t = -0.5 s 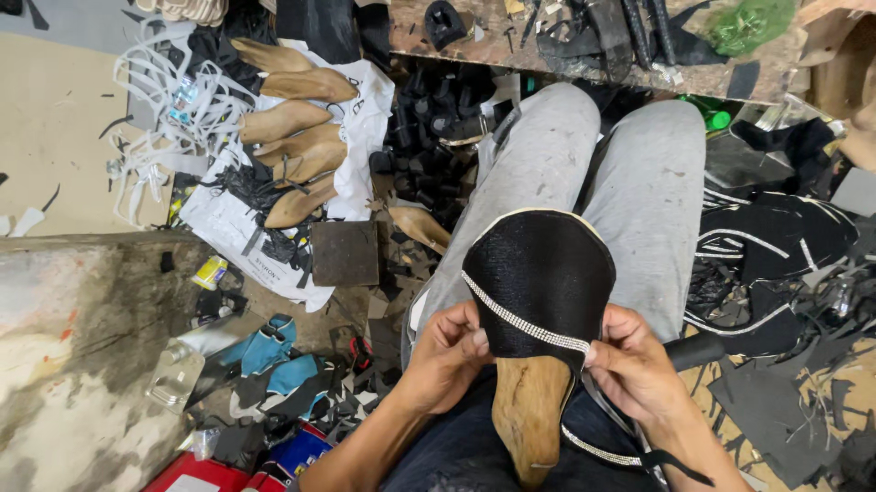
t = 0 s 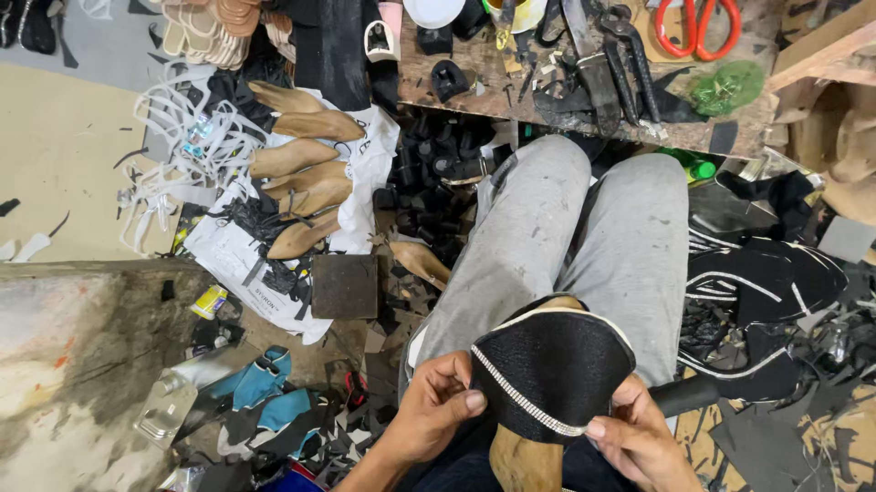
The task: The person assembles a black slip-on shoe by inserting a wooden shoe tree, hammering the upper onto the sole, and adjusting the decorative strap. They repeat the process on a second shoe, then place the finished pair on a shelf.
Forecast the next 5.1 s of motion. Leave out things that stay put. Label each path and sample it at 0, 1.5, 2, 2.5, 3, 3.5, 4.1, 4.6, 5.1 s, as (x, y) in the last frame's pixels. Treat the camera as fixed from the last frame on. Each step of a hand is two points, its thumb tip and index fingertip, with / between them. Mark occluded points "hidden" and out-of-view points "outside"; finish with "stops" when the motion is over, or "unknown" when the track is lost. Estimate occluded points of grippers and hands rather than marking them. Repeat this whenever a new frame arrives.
black shoe upper with rhinestone strap: (552, 369) (506, 329) (435, 379) (435, 389) (434, 393) (433, 413) (441, 394) (615, 374) (617, 366)
wooden shoe last: (527, 454) (507, 435) (440, 469) (426, 476) (420, 482) (438, 478) (451, 484) (578, 464) (575, 461)
left hand: (480, 395)/(464, 393) (470, 360)/(481, 342) (428, 391)/(451, 380) (423, 394)/(454, 401) (407, 397)/(444, 410) (451, 383)/(465, 388) (448, 388)/(466, 379) (537, 391)/(536, 392) (540, 385)/(538, 389)
right hand: (594, 423)/(582, 380) (564, 384)/(569, 378) (527, 414)/(524, 410) (519, 426)/(513, 423) (523, 435)/(515, 432) (523, 466)/(503, 415) (657, 384)/(569, 294) (704, 280)/(639, 300) (700, 274)/(640, 294)

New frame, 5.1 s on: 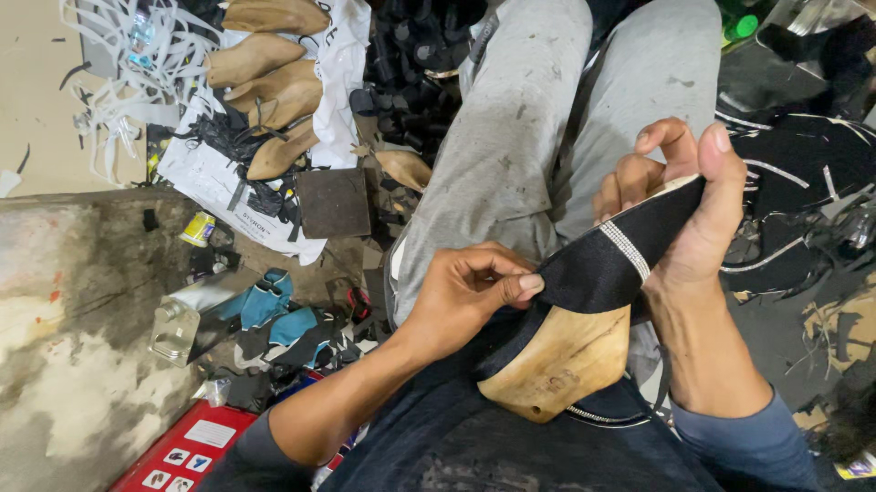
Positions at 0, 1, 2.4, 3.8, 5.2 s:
black shoe upper with rhinestone strap: (616, 256) (578, 225) (550, 76) outside outside
wooden shoe last: (564, 355) (557, 334) (573, 192) outside outside
dark metal lasting pliers: hidden hidden outside outside (572, 35)
left hand: (530, 283)/(528, 288) (484, 241)/(537, 218) (471, 138)/(487, 76) outside outside
right hand: (728, 134)/(648, 170) (669, 76)/(595, 87) (581, 190)/(580, 124) outside (521, 53)/(568, 3)

